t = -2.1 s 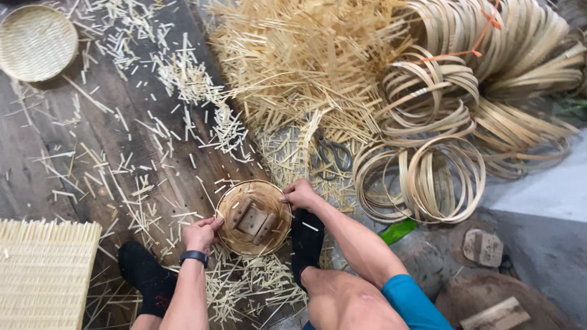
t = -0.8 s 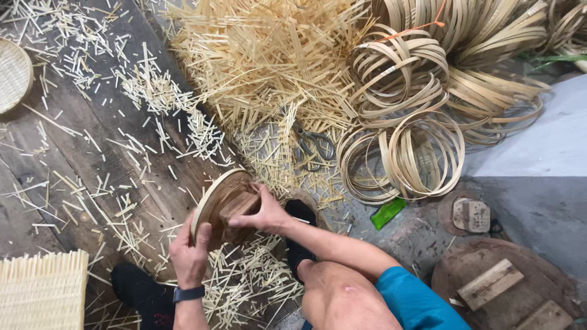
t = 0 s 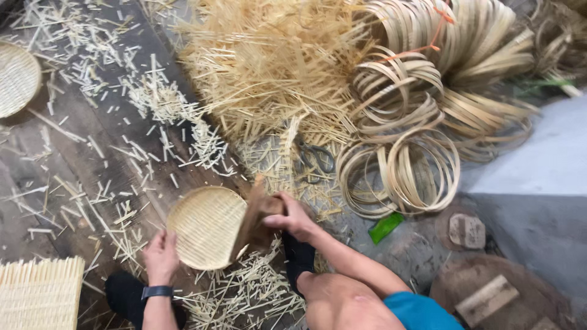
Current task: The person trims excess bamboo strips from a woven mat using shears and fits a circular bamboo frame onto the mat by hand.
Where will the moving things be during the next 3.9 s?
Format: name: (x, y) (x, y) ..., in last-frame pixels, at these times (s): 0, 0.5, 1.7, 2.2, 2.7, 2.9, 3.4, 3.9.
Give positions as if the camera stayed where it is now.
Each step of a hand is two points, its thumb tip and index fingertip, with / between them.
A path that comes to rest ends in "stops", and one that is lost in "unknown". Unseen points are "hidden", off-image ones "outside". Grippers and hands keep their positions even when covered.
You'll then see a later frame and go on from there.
round wooden mold with handle: (254, 218) (263, 209) (219, 218) hidden hidden hidden hidden hidden
round woven bamboo tray: (208, 227) (131, 129) (93, 70) stops
woven bamboo mat: (39, 295) (39, 295) (51, 283) (220, 209) (231, 207) (231, 208) (227, 209) (217, 204)
left hand: (175, 233)/(176, 229) (151, 198)/(155, 188) (67, 278)/(28, 283) (227, 259)/(236, 234) (195, 235)/(190, 231) (198, 237)/(193, 234) (232, 240)/(235, 219) (235, 235)/(236, 235)
right hand: (267, 225)/(266, 199) (289, 208)/(285, 189) (339, 159)/(331, 164) (271, 181)/(264, 190) (264, 199)/(265, 189) (264, 195)/(264, 187) (268, 194)/(272, 188) (256, 185)/(257, 177)

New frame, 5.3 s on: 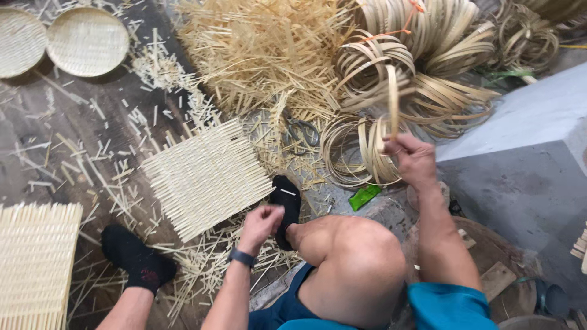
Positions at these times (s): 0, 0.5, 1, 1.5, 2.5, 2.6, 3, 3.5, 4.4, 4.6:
circular bamboo hoop: (393, 105) (243, 149) (199, 191) (244, 238) (203, 184) (211, 198) (207, 191) (198, 173) (209, 174) (210, 172)
left hand: (281, 210)/(281, 212) (176, 168)/(194, 161) (173, 187)/(184, 180) (153, 168)/(188, 208) (136, 178)/(148, 190) (145, 173)/(159, 185) (140, 176)/(155, 186) (135, 187)/(152, 196) (175, 192)/(169, 190) (178, 189)/(172, 189)
right hand: (388, 143)/(385, 137) (292, 111)/(274, 120) (232, 184)/(222, 174) (190, 204)/(180, 201) (233, 124)/(234, 149) (225, 134)/(238, 158) (231, 135)/(239, 157) (239, 127)/(245, 148) (238, 154)/(236, 146) (240, 153)/(241, 145)

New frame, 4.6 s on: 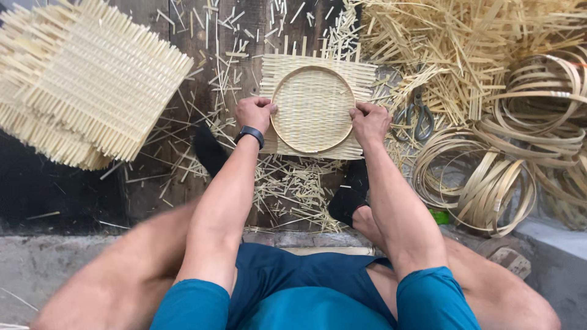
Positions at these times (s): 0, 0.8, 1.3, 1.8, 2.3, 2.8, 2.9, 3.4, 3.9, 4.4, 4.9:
woven bamboo mat: (315, 106) (315, 106) (315, 106) (318, 108) (336, 108) (341, 107) (339, 104) (319, 129) (323, 123) (344, 102) (316, 124)
circular bamboo hoop: (313, 109) (314, 108) (313, 106) (320, 112) (333, 114) (334, 117) (331, 117) hidden hidden hidden (317, 125)
left hand: (274, 106)/(269, 102) (273, 109)/(269, 104) (274, 108)/(269, 103) (295, 86)/(296, 75) (327, 69)/(327, 68) (329, 73)/(331, 70) (329, 76)/(331, 72) (325, 76)/(318, 81) (325, 67)/(318, 73) (342, 120)/(347, 97) (336, 139)/(311, 97)
right hand: (353, 110)/(358, 103) (355, 110)/(359, 104) (354, 110)/(355, 103) (296, 157)/(306, 107) (300, 148)/(307, 116) (306, 150)/(311, 118) (311, 152)/(315, 127) (335, 80)/(329, 77) (348, 78)/(345, 93) (491, 101)/(498, 103) (413, 140)/(433, 129)

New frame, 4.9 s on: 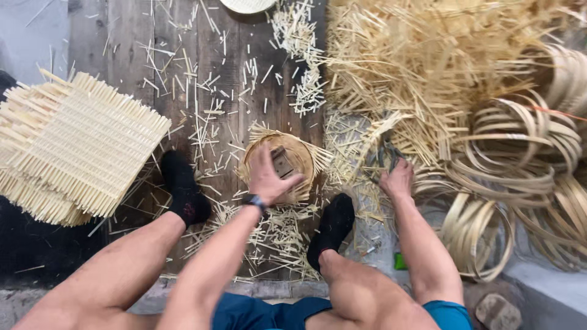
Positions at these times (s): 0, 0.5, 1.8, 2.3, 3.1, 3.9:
large metal shears: (387, 154) (371, 182) (334, 155) (330, 160) (338, 159) (341, 168)
left hand: (299, 177)/(270, 142) (307, 177)/(299, 136) (287, 188)/(307, 156) (309, 178)/(286, 144) (301, 183)/(299, 155) (298, 188)/(277, 143)
right hand: (383, 170)/(401, 158) (359, 192)/(361, 202) (335, 166)/(351, 153) (331, 171)/(349, 160) (341, 164)/(353, 155) (345, 170)/(352, 163)

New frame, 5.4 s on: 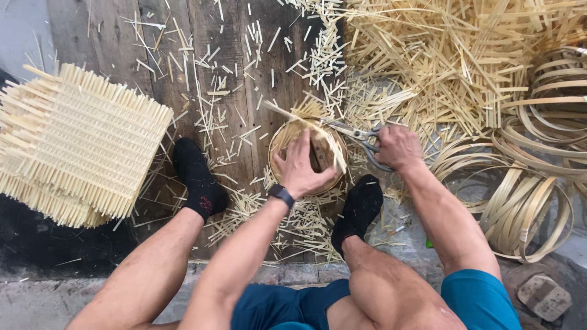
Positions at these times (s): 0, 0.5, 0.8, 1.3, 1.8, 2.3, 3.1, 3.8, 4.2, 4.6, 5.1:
round wooden mold with handle: (307, 158) (307, 156) (307, 159) (302, 160) (315, 155) (314, 158) (314, 159) (321, 146) (314, 152) (331, 150) (363, 157)
woven bamboo mat: (307, 156) (307, 155) (307, 158) (302, 159) (315, 155) (314, 157) (314, 158) (321, 146) (314, 152) (323, 137) (285, 132)
circular bamboo hoop: (307, 156) (307, 155) (307, 158) (302, 159) (315, 155) (314, 157) (314, 158) (321, 146) (314, 152) (323, 137) (285, 132)
large metal shears: (360, 137) (363, 138) (368, 135) (362, 131) (395, 140) (397, 129) stops
fringed bamboo mat offcut: (316, 128) (330, 136) (334, 140) (334, 142) (340, 136) (422, 81) hidden hidden hidden hidden hidden
left hand: (333, 169)/(305, 128) (324, 180)/(327, 140) (321, 183)/(333, 150) (309, 189)/(325, 176) (308, 123)/(295, 109) (323, 116)/(316, 115) (281, 131)/(278, 134) (298, 171)/(301, 165) (289, 163)/(290, 159) (301, 160)/(306, 141) (259, 147)/(263, 151)
right hand: (376, 142)/(385, 135) (373, 144)/(386, 132) (377, 148)/(390, 139) (379, 140)/(386, 139) (384, 161)/(397, 140) (405, 104)/(401, 114) (348, 165)/(352, 165) (342, 170)/(338, 172) (345, 162)/(361, 150) (347, 152)/(337, 142) (391, 156)/(374, 141)

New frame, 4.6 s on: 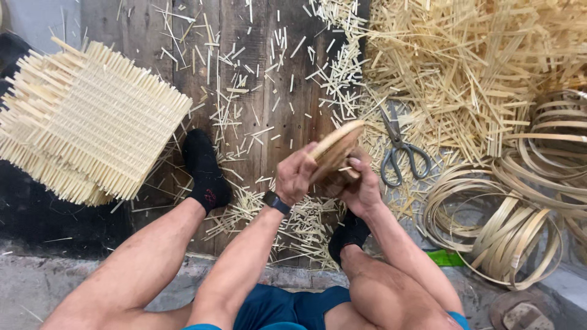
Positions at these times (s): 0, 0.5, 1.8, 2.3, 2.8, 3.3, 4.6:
round wooden mold with handle: (338, 158) (367, 169) (311, 136) hidden hidden hidden hidden
woven bamboo mat: (332, 145) (291, 136) hidden hidden hidden hidden hidden
circular bamboo hoop: (332, 145) (291, 136) hidden hidden hidden hidden hidden
woven bamboo mat: (112, 121) (112, 121) (88, 88) (297, 138) (306, 139) (293, 140) (263, 186)
circular bamboo hoop: hidden hidden hidden hidden hidden (576, 135) (338, 250)
left hand: (310, 163)/(315, 146) (263, 148)/(267, 152) (135, 107)/(135, 90) (301, 191)/(306, 174) (267, 144)/(262, 143) (261, 145)/(250, 137) (302, 138)/(304, 189)
right hand: (354, 161)/(344, 151) (395, 170)/(379, 154) (342, 159)/(337, 156) (339, 152)/(342, 143) (361, 155)/(369, 147) (557, 130)/(560, 130) (308, 192)/(299, 183)

